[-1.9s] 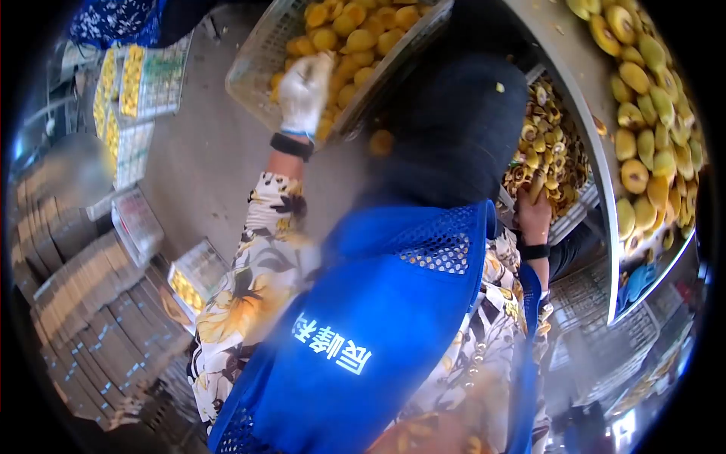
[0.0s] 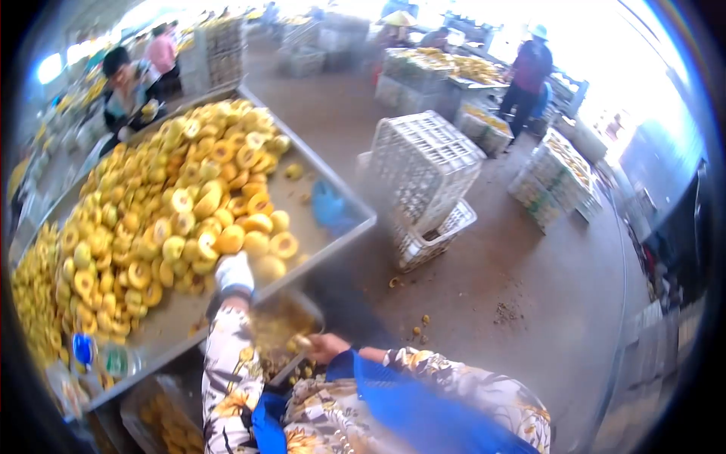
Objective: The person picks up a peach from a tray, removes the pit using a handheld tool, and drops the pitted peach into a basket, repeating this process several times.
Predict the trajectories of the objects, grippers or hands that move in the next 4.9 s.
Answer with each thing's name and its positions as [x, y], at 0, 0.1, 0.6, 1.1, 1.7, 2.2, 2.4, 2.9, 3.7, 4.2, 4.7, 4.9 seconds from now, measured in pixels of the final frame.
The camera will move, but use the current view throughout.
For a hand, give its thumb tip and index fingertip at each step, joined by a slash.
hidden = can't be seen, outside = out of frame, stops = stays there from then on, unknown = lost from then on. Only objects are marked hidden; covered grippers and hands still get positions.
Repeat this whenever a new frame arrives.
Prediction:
wooden-handled pitting tool: [302, 342] [306, 338] [273, 296] [248, 315] [248, 348] [249, 350] [250, 353] [247, 363] [264, 325] [246, 304] [224, 335] [224, 342]
yellow peach half: hidden hidden [264, 320] [225, 338] [230, 346] [230, 343] [231, 346] [235, 346] hidden hidden hidden hidden
yellow peach half: hidden hidden hidden hidden hidden hidden hidden hidden hidden [202, 306] [204, 337] [207, 338]
left hand: [246, 257]/[239, 261] [243, 266]/[238, 262] [252, 331]/[251, 314] [198, 336]/[217, 325] [202, 336]/[224, 330] [208, 332]/[223, 327] [211, 333]/[224, 329] [210, 333]/[222, 334] [191, 293]/[179, 292] [200, 304]/[189, 300] [185, 339]/[187, 328] [184, 338]/[191, 326]
right hand: [305, 354]/[309, 347] [308, 350]/[312, 344] [265, 300]/[262, 306] [248, 334]/[255, 318] [260, 361]/[265, 351] [258, 362]/[263, 351] [257, 367]/[263, 357] [250, 378]/[258, 376] [264, 339]/[270, 336] [242, 320]/[243, 307] [221, 345]/[225, 336] [232, 354]/[235, 344]

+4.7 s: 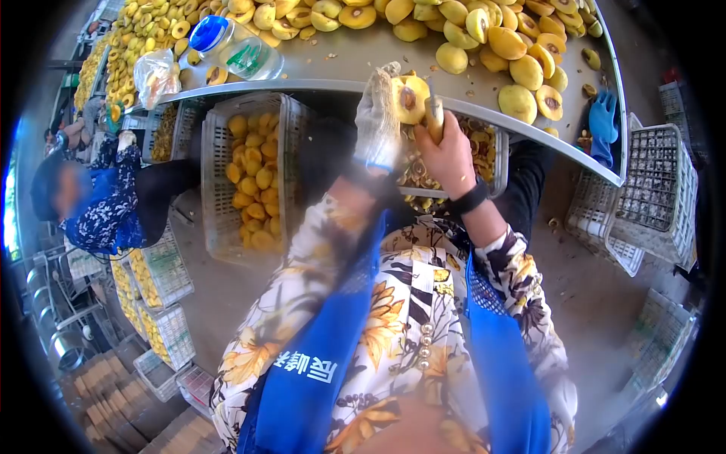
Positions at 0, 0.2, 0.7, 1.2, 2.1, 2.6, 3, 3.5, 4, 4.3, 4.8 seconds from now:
wooden-handled pitting tool: [434, 117] [426, 123] [428, 128] [419, 136] [421, 143] [416, 145] [408, 152] [408, 151] [430, 139] [429, 156] [482, 158]
yellow peach half: [410, 99] [414, 102] [423, 108] [416, 115] [421, 119] [410, 121] [414, 124] [413, 115] [354, 109] hidden hidden
left hand: [384, 81]/[394, 71] [386, 79]/[403, 75] [394, 88]/[416, 83] [405, 86]/[418, 94] [418, 98]/[424, 95] [394, 94]/[411, 98] [405, 96]/[411, 104] [410, 98]/[415, 99] [323, 89]/[356, 96] [279, 102]/[266, 103] [487, 24]/[472, 21]
right hand: [419, 123]/[432, 118] [421, 143]/[435, 136] [427, 150]/[439, 141] [421, 159]/[431, 150] [419, 164]/[427, 156] [401, 171]/[404, 167] [397, 179]/[401, 175] [399, 182]/[399, 175] [417, 165]/[410, 153] [422, 170]/[432, 164] [470, 168]/[480, 151]

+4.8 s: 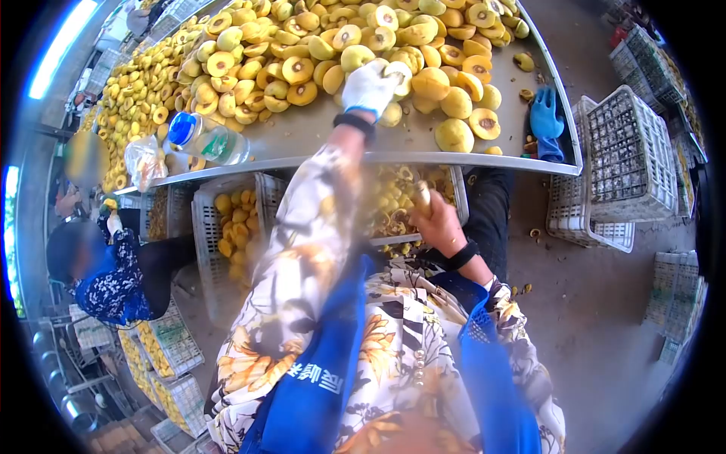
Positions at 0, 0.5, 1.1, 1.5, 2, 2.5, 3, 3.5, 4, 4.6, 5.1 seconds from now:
wooden-handled pitting tool: [423, 197] [387, 155] [379, 189] [368, 201] [380, 173] [363, 197] [369, 206] [362, 212] [362, 208] [399, 203] [432, 154]
yellow peach half: [396, 77] [365, 167] [367, 170] [348, 185] [354, 181] [349, 182] [352, 186] [363, 189] [317, 184] hidden hidden
orange-yellow peach half: [431, 83] [431, 83] [431, 83] [431, 83] [431, 83] [431, 83] [431, 83] [431, 83] [431, 83] [428, 114] [417, 163]
left hand: [400, 75]/[389, 76] [348, 156]/[354, 145] [347, 165]/[358, 152] [333, 154]/[360, 167] [320, 166]/[345, 154] [325, 159]/[348, 158] [333, 152]/[363, 168] [355, 171]/[363, 170] [293, 166]/[314, 170] [423, 128]/[411, 103] [414, 175]/[417, 129]
right hand: [413, 209]/[420, 192] [372, 169]/[379, 163] [373, 209]/[386, 203] [362, 217]/[375, 204] [360, 182]/[365, 182] [356, 214]/[375, 211] [361, 223]/[366, 219] [354, 230]/[358, 228] [360, 231]/[355, 228] [394, 217]/[403, 208] [417, 163]/[413, 158]

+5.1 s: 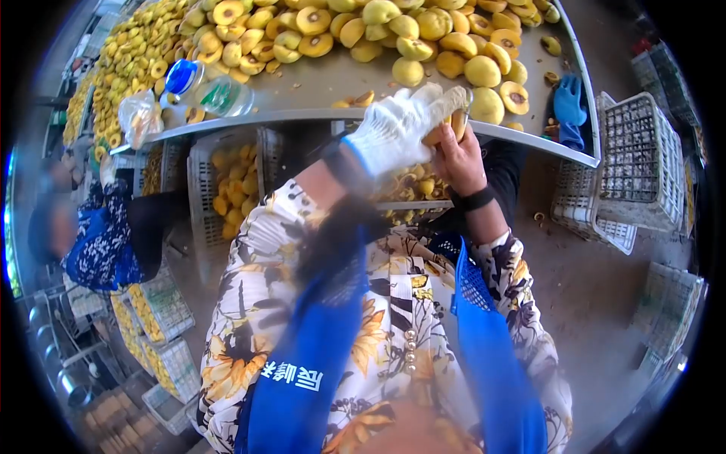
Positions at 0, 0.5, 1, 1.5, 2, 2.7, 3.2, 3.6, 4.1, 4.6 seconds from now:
wooden-handled pitting tool: [459, 119] [401, 139] [392, 160] [385, 171] [379, 176] [388, 181] [422, 168] [440, 111] hidden hidden
orange-yellow peach half: [438, 127] [367, 141] [381, 141] [376, 146] [387, 150] hidden hidden hidden hidden hidden
yellow peach half: [414, 49] [414, 49] [414, 49] [414, 49] [414, 49] [414, 49] [411, 90] [408, 133] [384, 142] [381, 152]
left hand: [440, 138]/[448, 89] [342, 116]/[367, 114] [370, 121]/[381, 120] [358, 122]/[374, 127] [376, 126]/[379, 125] [239, 161]/[225, 162] [441, 60]/[429, 42] [408, 153]/[425, 102] [360, 118]/[376, 114] [373, 139]/[381, 130]
right hand: [442, 126]/[437, 120] [392, 155]/[405, 136] [393, 183]/[405, 176] [376, 187]/[385, 178] [369, 195]/[371, 193] [385, 188]/[386, 175] [414, 186]/[419, 176] [432, 114]/[424, 109] [380, 146]/[392, 125] [382, 154]/[390, 139]

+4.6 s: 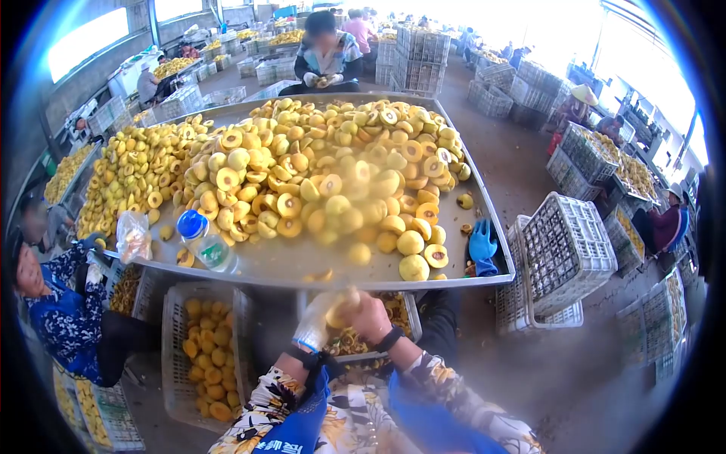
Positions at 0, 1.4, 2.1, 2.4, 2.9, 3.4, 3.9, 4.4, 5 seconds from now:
wooden-handled pitting tool: hidden [339, 319] [337, 324] [329, 322] [356, 326] [379, 317] [353, 304] [354, 312] [347, 319]
yellow peach half: [340, 311] [334, 307] [341, 307] [328, 301] hidden hidden hidden hidden hidden
yellow peach half: [358, 253] [358, 253] [358, 253] [358, 253] [358, 253] [360, 255] [340, 286] [350, 296] [346, 299]
left hand: [335, 300]/[341, 294] [334, 287]/[342, 289] [333, 289]/[340, 292] [306, 280]/[322, 287] [270, 272]/[261, 267] [365, 249]/[360, 241] [328, 273]/[338, 272] [341, 285]/[346, 282] [341, 283]/[344, 289]
right hand: [343, 309]/[347, 299] [338, 336]/[343, 332] [329, 344]/[330, 342] [327, 340]/[326, 337] [348, 342]/[358, 339] [372, 326]/[378, 322] [349, 319]/[359, 313] [351, 328]/[360, 323] [343, 332]/[344, 333]

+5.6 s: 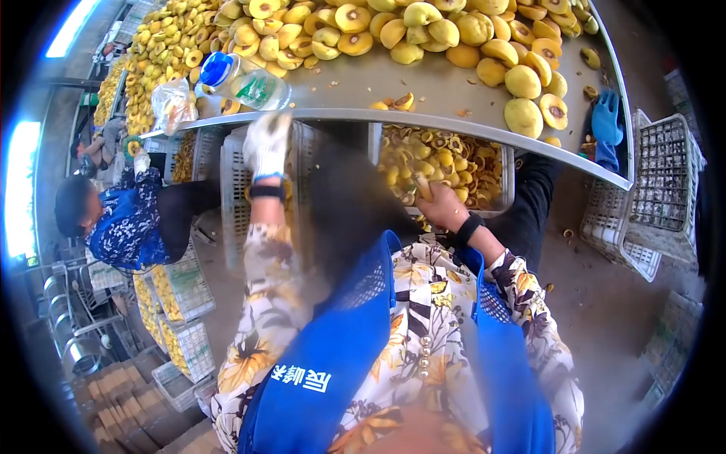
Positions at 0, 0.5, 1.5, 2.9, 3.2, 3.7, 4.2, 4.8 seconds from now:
wooden-handled pitting tool: [423, 186] [448, 181] [424, 159] [435, 152] [451, 128] [414, 161] [404, 174] [401, 177]
yellow peach half: hidden [365, 40] [406, 139] [385, 154] [409, 133] [401, 141] [390, 150] [396, 154]
left hand: [292, 116]/[279, 113] [372, 43]/[364, 33] [383, 125]/[394, 113] [378, 114]/[401, 137] [362, 117]/[398, 113] [367, 118]/[392, 113] [385, 107]/[404, 128] [380, 122]/[404, 134]
right hand: [413, 201]/[422, 192] [437, 189]/[445, 181] [418, 181]/[433, 173] [410, 170]/[428, 161] [417, 138]/[425, 137] [402, 181]/[422, 175] [395, 188]/[408, 185] [388, 195]/[392, 197]

